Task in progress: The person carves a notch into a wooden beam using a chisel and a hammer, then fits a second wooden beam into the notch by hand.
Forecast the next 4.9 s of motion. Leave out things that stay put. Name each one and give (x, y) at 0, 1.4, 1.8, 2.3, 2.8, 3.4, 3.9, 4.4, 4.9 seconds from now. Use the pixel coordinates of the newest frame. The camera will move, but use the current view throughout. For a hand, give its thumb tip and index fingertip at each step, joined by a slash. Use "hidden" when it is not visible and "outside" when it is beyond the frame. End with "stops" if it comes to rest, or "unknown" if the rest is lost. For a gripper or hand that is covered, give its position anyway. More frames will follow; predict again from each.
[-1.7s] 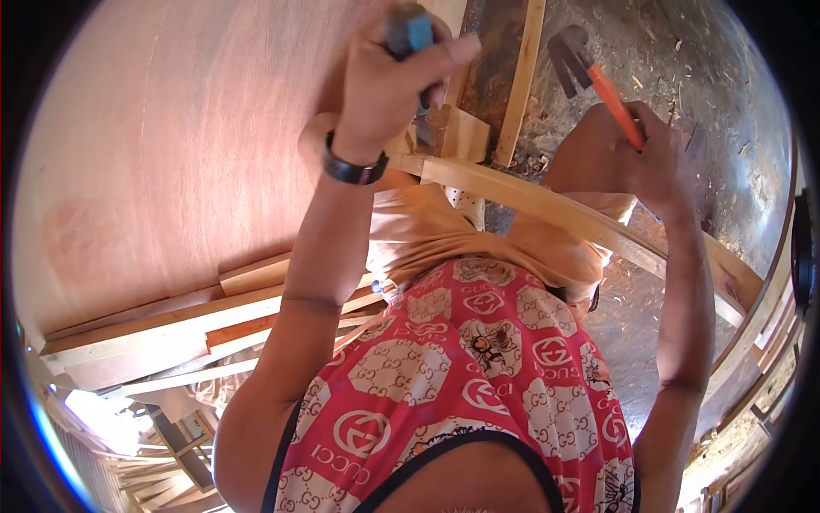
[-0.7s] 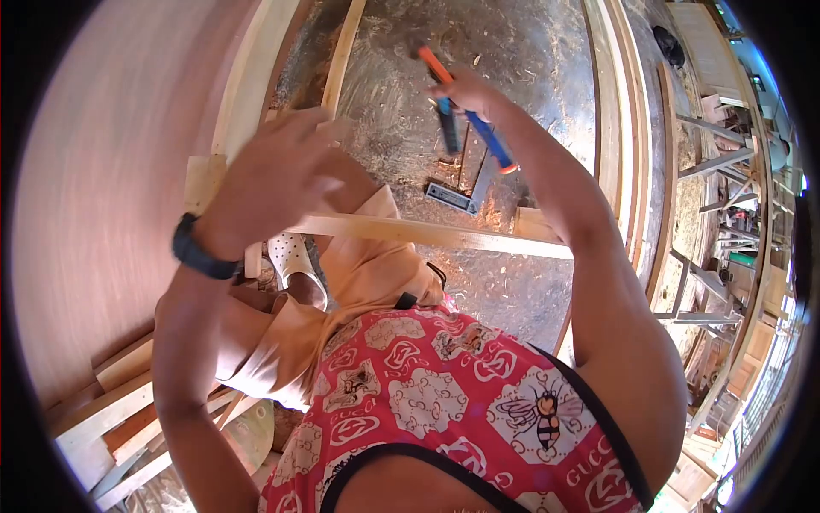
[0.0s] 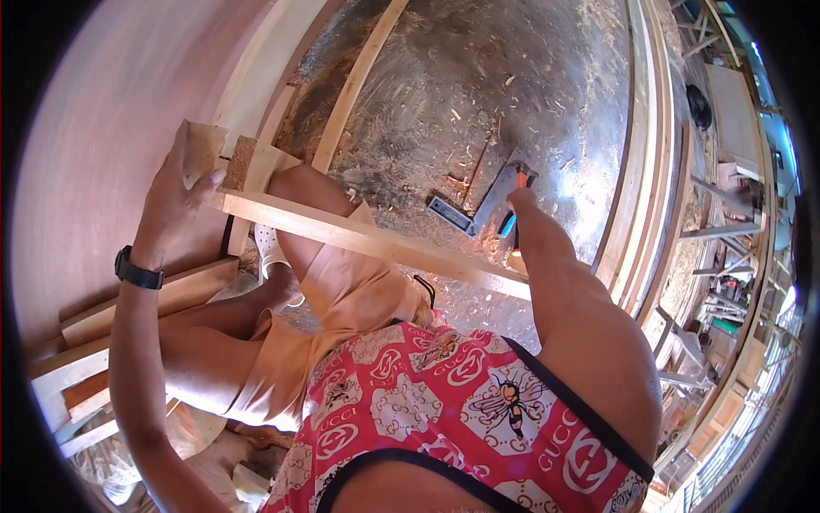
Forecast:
claw hammer with orange and blue handle: (521, 187) (463, 238) stops
chisel with teal and black handle: (507, 226) (451, 239) (451, 239) (451, 239) hidden hidden hidden hidden hidden
long pale wooden beam: (363, 64) (363, 64) (384, 8) (436, 12) outside (432, 13) (414, 7) (409, 6) outside
left hand: (215, 171)/(186, 122) (200, 185)/(161, 132) (195, 193)/(156, 127) (197, 194)/(159, 128) (332, 202)/(294, 107) (382, 202)/(393, 188) (362, 165)/(356, 167) (310, 124)/(361, 144) (388, 212)/(393, 203)
right hand: (511, 196)/(517, 196) (327, 184)/(337, 167) (308, 137)/(327, 139) (406, 96)/(387, 105) (490, 27)/(407, 23) (446, 50)/(378, 63) (419, 52)/(366, 61) (421, 51)/(396, 40) (432, 55)/(402, 48)

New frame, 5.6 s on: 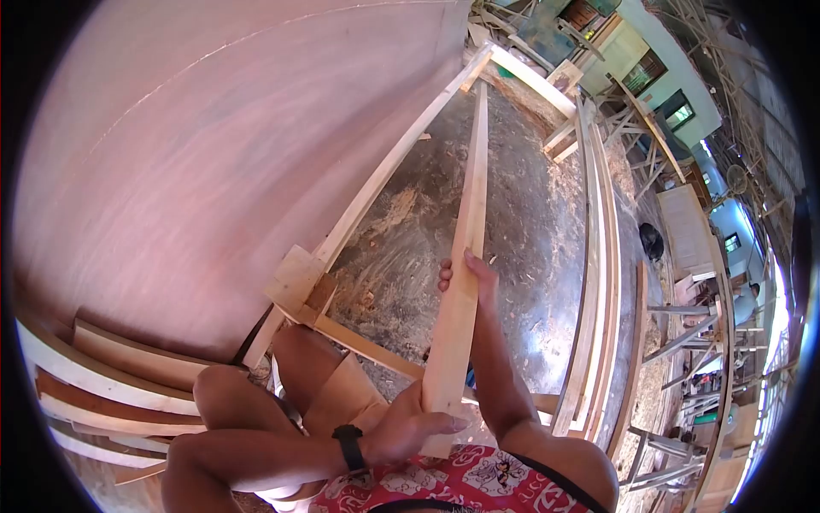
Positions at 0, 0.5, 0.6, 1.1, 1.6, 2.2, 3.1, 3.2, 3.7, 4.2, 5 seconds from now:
long pale wooden beam: (470, 237) (473, 184) (471, 177) (437, 160) (398, 166) (365, 212) (396, 212) (395, 216) (417, 174) (435, 180) (396, 166)
left hand: (464, 420)/(461, 390) (450, 359)/(453, 330) (450, 347)/(453, 320) (390, 262)/(382, 253) (349, 290)/(341, 246) (314, 294)/(301, 240) (323, 258)/(305, 258) (324, 258)/(304, 263) (361, 268)/(353, 228) (397, 298)/(376, 253) (351, 291)/(329, 222)
right hand: (468, 249)/(453, 251) (473, 192)/(461, 195) (472, 182)/(460, 184) (438, 152)/(427, 156) (401, 161)/(391, 157) (409, 145)/(423, 138) (386, 189)/(391, 194) (387, 187)/(391, 194) (389, 190)/(391, 191) (416, 181)/(425, 176) (388, 157)/(416, 166)

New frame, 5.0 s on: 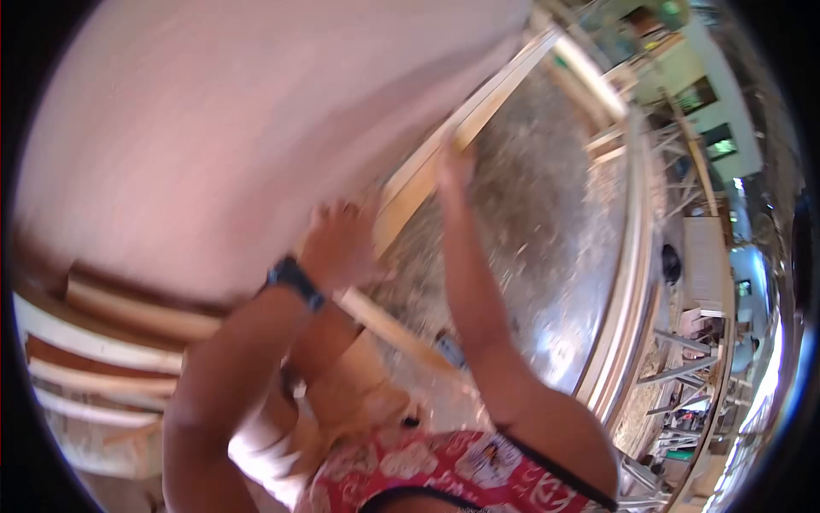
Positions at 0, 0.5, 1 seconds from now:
long pale wooden beam: (455, 139) (420, 189) (404, 208)
left hand: (388, 267)/(375, 187) (383, 264)/(372, 197) (401, 258)/(381, 183)

